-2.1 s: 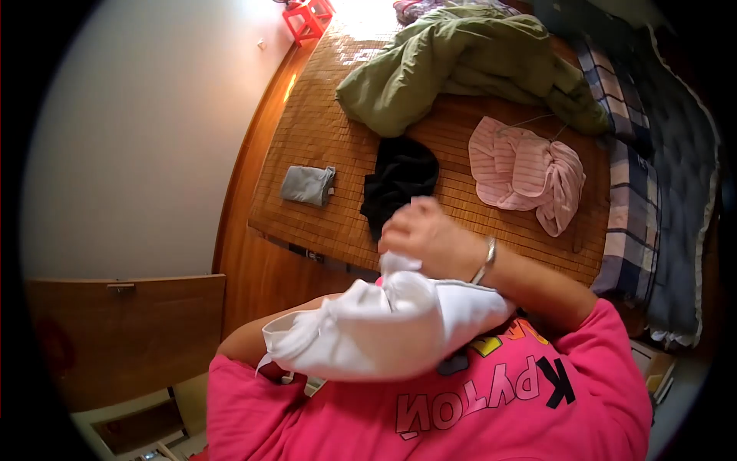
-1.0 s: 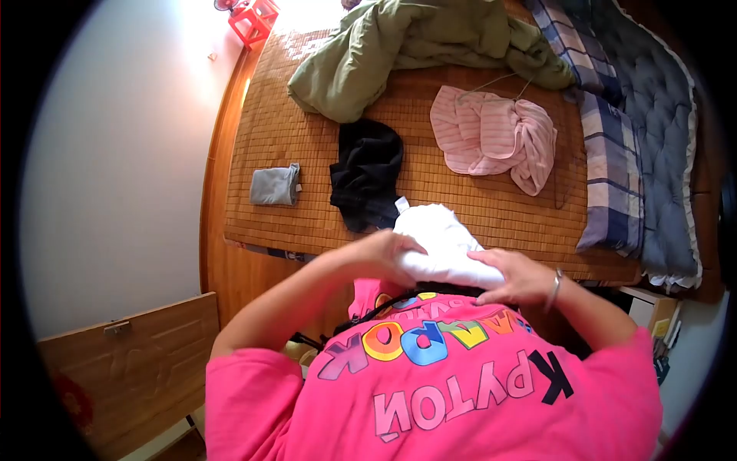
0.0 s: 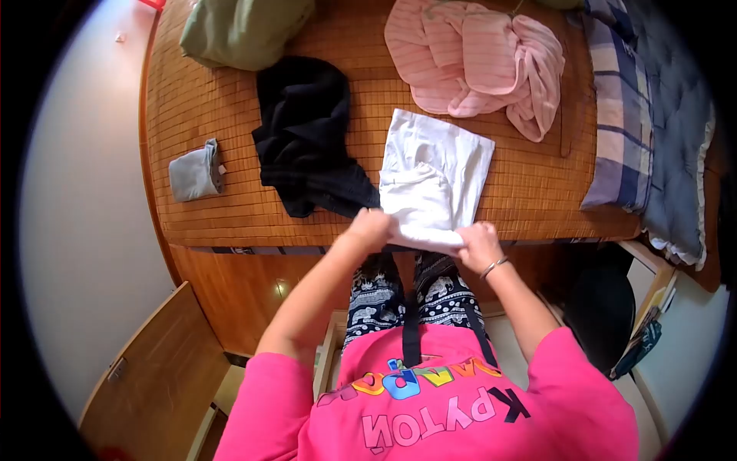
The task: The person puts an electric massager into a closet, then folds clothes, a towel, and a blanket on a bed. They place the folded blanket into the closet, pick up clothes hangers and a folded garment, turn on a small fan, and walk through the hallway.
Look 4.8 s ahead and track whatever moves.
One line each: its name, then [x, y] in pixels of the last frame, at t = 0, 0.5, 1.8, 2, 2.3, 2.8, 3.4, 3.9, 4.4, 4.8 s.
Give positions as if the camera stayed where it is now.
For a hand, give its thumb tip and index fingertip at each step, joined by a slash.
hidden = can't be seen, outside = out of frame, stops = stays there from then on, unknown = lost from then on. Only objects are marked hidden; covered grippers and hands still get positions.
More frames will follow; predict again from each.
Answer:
white garment: [432, 179] [434, 141] [442, 148] stops
black drawstring shorts: [306, 138] [306, 138] [240, 73] [235, 111] hidden outside hidden outside [291, 158] [311, 185]
left hand: [383, 235]/[387, 230] [407, 178]/[410, 138] unknown
right hand: [463, 248]/[459, 237] [426, 182]/[431, 135] unknown

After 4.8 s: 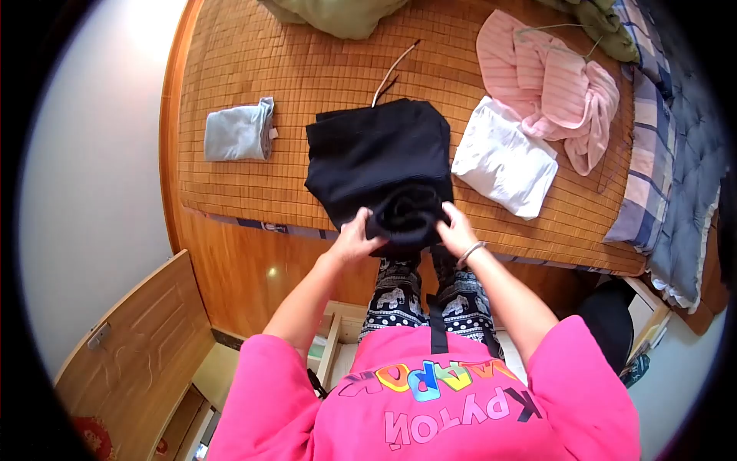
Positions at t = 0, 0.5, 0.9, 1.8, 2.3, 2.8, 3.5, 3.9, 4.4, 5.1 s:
black drawstring shorts: [382, 171] [378, 168] [378, 163] [414, 200] [505, 166] [496, 171] stops
pink striped towel: [550, 89] [550, 89] [550, 89] [550, 89] [550, 89] [550, 89] [574, 89] [565, 106] [600, 130] [696, 200]
green wire hanger: [561, 39] [561, 39] [561, 39] [561, 39] [561, 39] [561, 39] [631, 142] [657, 179] [614, 303] [703, 276]
left hand: [382, 235]/[373, 217] [367, 203]/[363, 208] [302, 152]/[280, 142] [417, 199]/[413, 179] [523, 197]/[545, 148] [508, 204]/[527, 146] [502, 200]/[514, 146] [502, 204]/[516, 142] [625, 167]/[637, 154] unknown
right hand: [435, 220]/[434, 207] [402, 230]/[382, 204] [394, 150]/[386, 139] [457, 209]/[435, 191] [504, 189]/[494, 180] [607, 89]/[601, 84] [647, 125]/[639, 113] [652, 177]/[646, 168] [649, 271]/[638, 257] [686, 356]/[683, 354]

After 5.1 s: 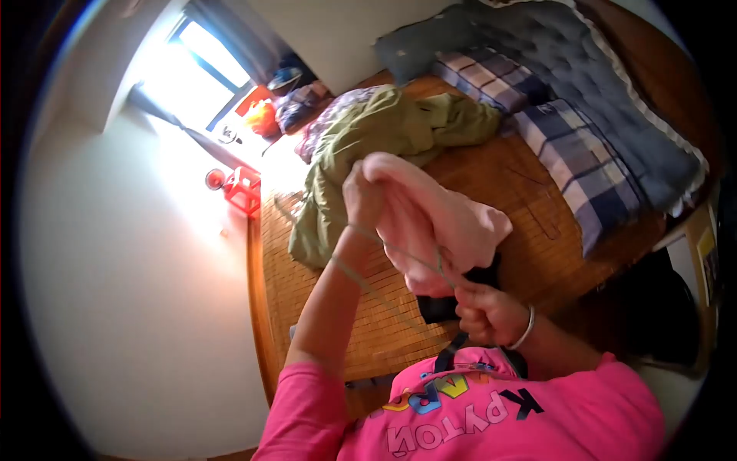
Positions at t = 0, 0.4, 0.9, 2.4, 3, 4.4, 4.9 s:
pink striped towel: [428, 225] [317, 190] [216, 336] [342, 330] [247, 293] [267, 332] [316, 305]
green wire hanger: [374, 271] [555, 200] [522, 207] stops
left hand: [378, 178]/[376, 166] [195, 137]/[215, 131] [142, 382]/[147, 313] [223, 349]/[240, 343] [119, 300]/[131, 295] [169, 366]/[167, 363] [212, 311]/[215, 307]
right hand: [460, 286]/[441, 291] [544, 215]/[533, 214] [384, 240]/[363, 271] [421, 239]/[408, 253] outside [431, 76]/[427, 71] [311, 149]/[314, 147]

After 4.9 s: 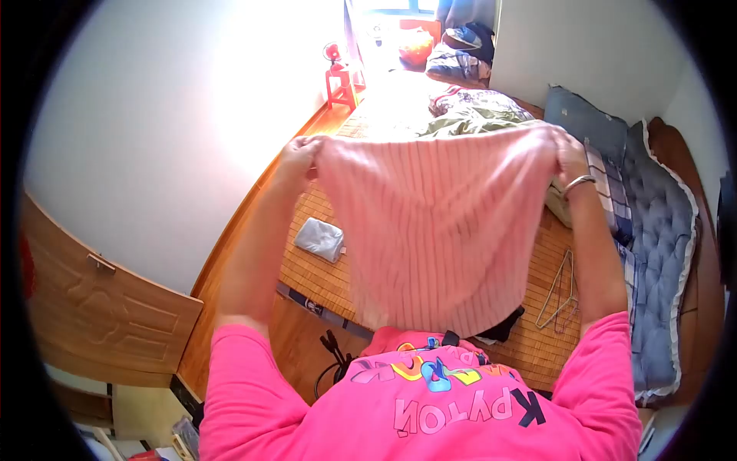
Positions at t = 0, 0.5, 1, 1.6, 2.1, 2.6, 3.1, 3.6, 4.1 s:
pink striped towel: [435, 228] [441, 232] [435, 199] [402, 202] [377, 167] [392, 290] [389, 280] [390, 284] [384, 272]
left hand: [322, 140]/[324, 140] [438, 126]/[460, 133] [400, 224]/[408, 131] [342, 94]/[343, 91] [263, 182]/[255, 172] [349, 355]/[357, 351] [370, 334]/[374, 316] [367, 335]/[376, 323] [367, 301]/[367, 280]
right hand: [553, 130]/[548, 129] [434, 148]/[451, 118] [497, 118]/[473, 87] [494, 92]/[496, 89] [504, 155]/[500, 144] [443, 350]/[442, 345] [423, 320]/[419, 300] [426, 332]/[418, 320] [414, 294]/[409, 274]

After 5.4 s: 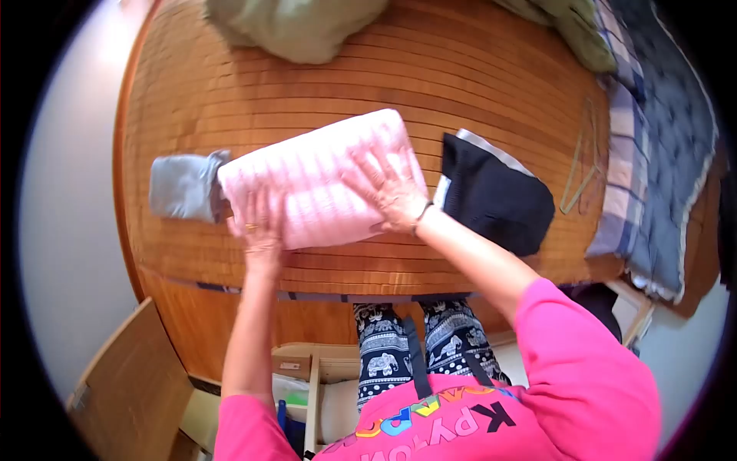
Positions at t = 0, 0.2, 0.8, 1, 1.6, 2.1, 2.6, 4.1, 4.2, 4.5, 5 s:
white garment: [493, 151] [493, 151] [502, 162] [487, 189] [309, 126] [276, 129] [296, 122] hidden hidden hidden hidden
black drawstring shorts: [495, 198] [495, 198] [493, 208] [498, 237] [320, 190] [293, 187] [305, 185] outside outside outside outside
pink striped towel: [322, 181] [329, 175] [268, 183] [268, 183] [268, 183] [268, 183] [281, 164] outside outside outside outside
left hand: [284, 230]/[277, 192] [266, 219]/[267, 175] [495, 225]/[440, 186] [499, 234]/[470, 223] [284, 193]/[223, 169] [188, 187]/[180, 220] [268, 192]/[209, 184] outside outside outside outside
right hand: [368, 229]/[340, 172] [363, 242]/[350, 179] [519, 222]/[515, 218] [529, 237]/[512, 239] [370, 192]/[374, 178] [341, 205]/[383, 138] [353, 166]/[394, 118] outside outside outside outside

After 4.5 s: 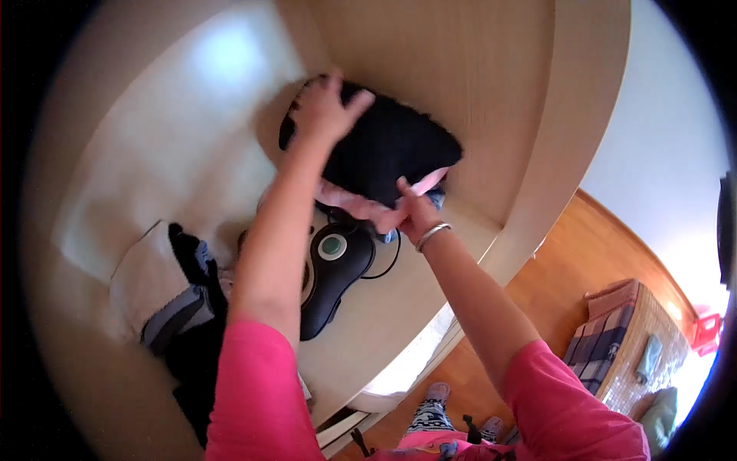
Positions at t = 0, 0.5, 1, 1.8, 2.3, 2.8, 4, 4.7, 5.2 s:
pink striped towel: [368, 207] [397, 206] hidden hidden hidden hidden hidden hidden hidden
olive green blanket: [659, 417] [659, 417] [659, 417] [659, 417] hidden outside hidden hidden outside
left hand: [367, 108]/[332, 78] [413, 146]/[389, 112] [506, 313]/[510, 290] unknown
right hand: [402, 181]/[403, 187] [505, 353]/[497, 345] outside outside outside outside unknown

